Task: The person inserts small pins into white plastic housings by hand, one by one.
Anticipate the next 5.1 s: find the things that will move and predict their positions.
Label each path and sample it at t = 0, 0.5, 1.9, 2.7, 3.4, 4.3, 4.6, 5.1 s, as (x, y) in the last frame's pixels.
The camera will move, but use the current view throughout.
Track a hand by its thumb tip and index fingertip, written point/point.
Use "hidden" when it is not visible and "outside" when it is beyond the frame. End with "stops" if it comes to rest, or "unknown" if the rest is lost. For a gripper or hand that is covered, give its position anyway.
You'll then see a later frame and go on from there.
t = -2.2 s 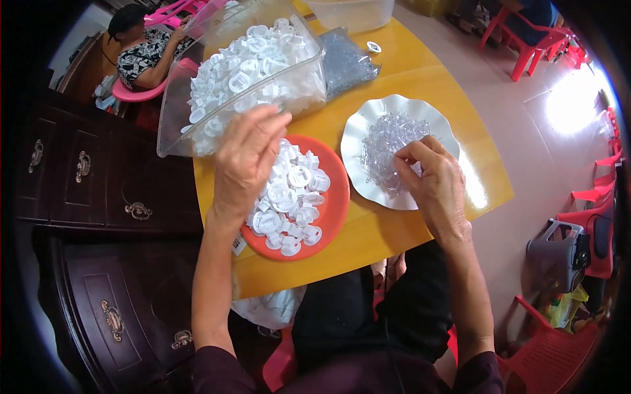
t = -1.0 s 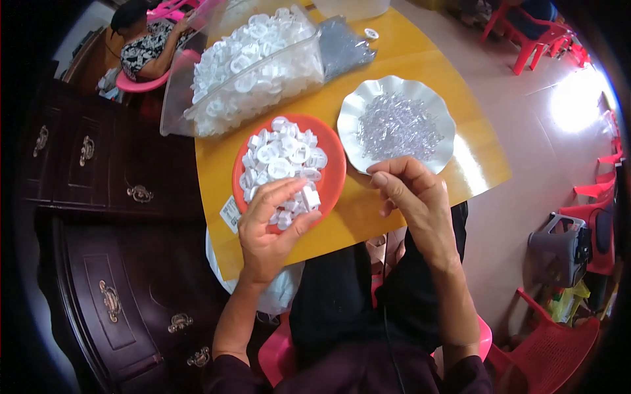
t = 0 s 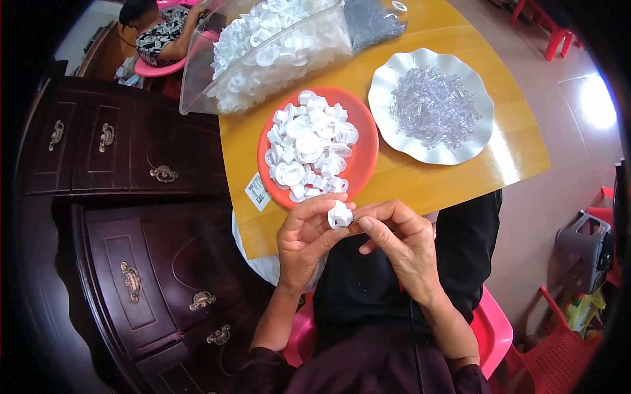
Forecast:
white plastic housing: (340, 215) (342, 217) (351, 231) (361, 238) hidden hidden hidden hidden
small metal pin: hidden hidden hidden hidden hidden (401, 154) (370, 180) (396, 185)
small metal pin: hidden hidden hidden hidden hidden (402, 154) (367, 182) (377, 167)
left hand: (343, 233)/(331, 202) (343, 235)/(335, 204) (350, 248)/(347, 215) (364, 252)/(358, 230) (263, 27)/(253, 8) (361, 156)/(367, 135) (360, 194)/(362, 176) (370, 173)/(374, 162)
right hand: (365, 219)/(358, 218) (365, 222)/(362, 221) (367, 231)/(369, 228) (370, 233)/(374, 237) (442, 121)/(443, 106) (417, 143)/(412, 145) (380, 178)/(376, 178) (406, 184)/(403, 179)

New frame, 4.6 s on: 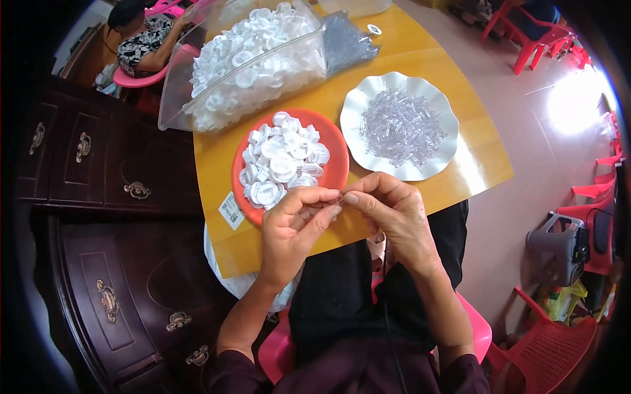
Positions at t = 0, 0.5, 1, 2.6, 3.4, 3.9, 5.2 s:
white plastic housing: hidden hidden hidden hidden (309, 212) (308, 217) (321, 243)
small metal pin: (342, 198) (366, 202) (384, 205) (350, 243) hidden hidden (331, 243)
small metal pin: (339, 200) (349, 185) hidden (366, 200) stops
left hand: (333, 212)/(335, 194) (342, 192)/(345, 181) (363, 213)/(371, 200) (300, 200)/(293, 186) (298, 221)/(292, 205) (300, 227)/(295, 210) (319, 262)/(310, 235)
right hand: (352, 195)/(347, 196) (376, 201)/(373, 196) (395, 205)/(392, 198) (360, 246)/(359, 243) (323, 231)/(329, 219) (323, 234)/(329, 225) (341, 243)/(341, 239)

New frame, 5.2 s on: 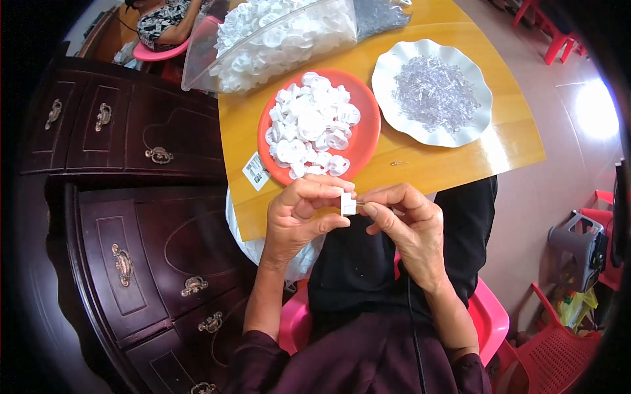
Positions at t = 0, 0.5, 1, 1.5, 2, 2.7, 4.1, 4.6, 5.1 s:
white plastic housing: (348, 204) (357, 206) (359, 207) (368, 212) (367, 187) hidden hidden hidden hidden
small metal pin: (359, 205) (367, 206) (370, 207) (374, 196) (378, 186) hidden hidden hidden hidden
small metal pin: (397, 164) (397, 164) (397, 164) (397, 164) (397, 164) hidden hidden (362, 221) (376, 208)
left hand: (344, 225)/(337, 194) (352, 225)/(348, 193) (355, 225)/(350, 192) (367, 231)/(363, 207) (361, 204)/(359, 175) (252, 45)/(241, 25) (360, 213)/(366, 210) (357, 225)/(353, 220) (340, 187)/(332, 155)
right hand: (369, 205)/(369, 201) (375, 206)/(372, 203) (379, 207)/(374, 203) (381, 213)/(381, 213) (390, 194)/(395, 187) (397, 178)/(396, 173) (378, 195)/(368, 200) (372, 223)/(374, 214) (385, 214)/(389, 208)

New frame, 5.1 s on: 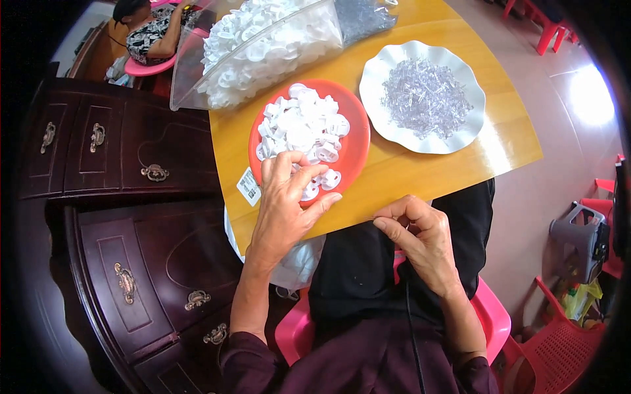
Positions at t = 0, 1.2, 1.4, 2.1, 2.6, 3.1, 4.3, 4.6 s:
white plastic housing: hidden (340, 210) (339, 211) (341, 213) (343, 214) (352, 219) (207, 34) hidden
small metal pin: (371, 219) (356, 217) (354, 220) (354, 222) (356, 223) hidden hidden hidden
left hand: (334, 199)/(324, 168) (343, 224)/(336, 179) (339, 224)/(334, 187) (339, 225)/(338, 191) (340, 227)/(342, 191) (351, 237)/(350, 196) (224, 45)/(210, 21) (273, 104)/(271, 77)
right hand: (379, 225)/(383, 218) (360, 225)/(365, 216) (359, 228)/(364, 217) (361, 231)/(364, 220) (364, 231)/(367, 220) (367, 227)/(370, 217) (395, 148)/(403, 132) (391, 151)/(398, 132)

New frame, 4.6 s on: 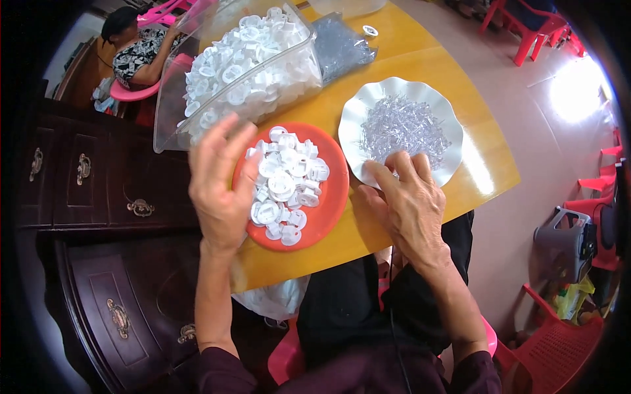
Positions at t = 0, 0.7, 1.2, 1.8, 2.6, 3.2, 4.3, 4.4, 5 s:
white plastic housing: hidden hidden (322, 245) (327, 246) (324, 250) (325, 245) (326, 249) (327, 250) (336, 252)
small metal pin: hidden hidden (357, 235) (339, 250) hidden hidden (340, 253) (340, 254) hidden
left hand: (254, 153)/(250, 127) (304, 207)/(304, 198) (314, 249)/(315, 240) (324, 259)/(321, 229) (304, 247)/(326, 227) (314, 253)/(324, 221) (317, 257)/(327, 227) (320, 258)/(327, 229) (332, 263)/(331, 231)
right hand: (369, 193)/(375, 175) (388, 195)/(392, 191) (369, 234)/(360, 230) (350, 252)/(341, 241) (346, 259)/(341, 247) (349, 255)/(343, 244) (346, 260)/(346, 247) (346, 260)/(346, 248) (352, 257)/(350, 250)

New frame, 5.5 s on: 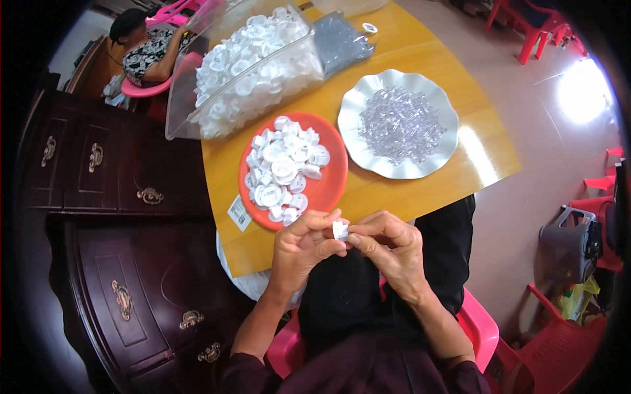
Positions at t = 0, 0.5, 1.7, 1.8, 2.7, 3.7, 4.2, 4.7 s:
white plastic housing: (340, 230) (250, 85) hidden hidden hidden hidden hidden hidden
white plastic housing: hidden hidden hidden hidden hidden (314, 231) (321, 235) (325, 237)
small metal pin: hidden hidden (401, 161) (386, 179) (359, 206) (333, 239) stops
left hand: (340, 245)/(339, 212) (255, 98)/(246, 73) (304, 171)/(307, 155) (316, 187)/(319, 169) (321, 184)/(310, 172) (312, 245)/(308, 212) (316, 245)/(317, 214) (320, 251)/(322, 219)
right hand: (352, 240)/(355, 235) (408, 169)/(414, 152) (411, 165)/(413, 161) (396, 179)/(394, 175) (363, 207)/(363, 205) (339, 245)/(340, 237) stops

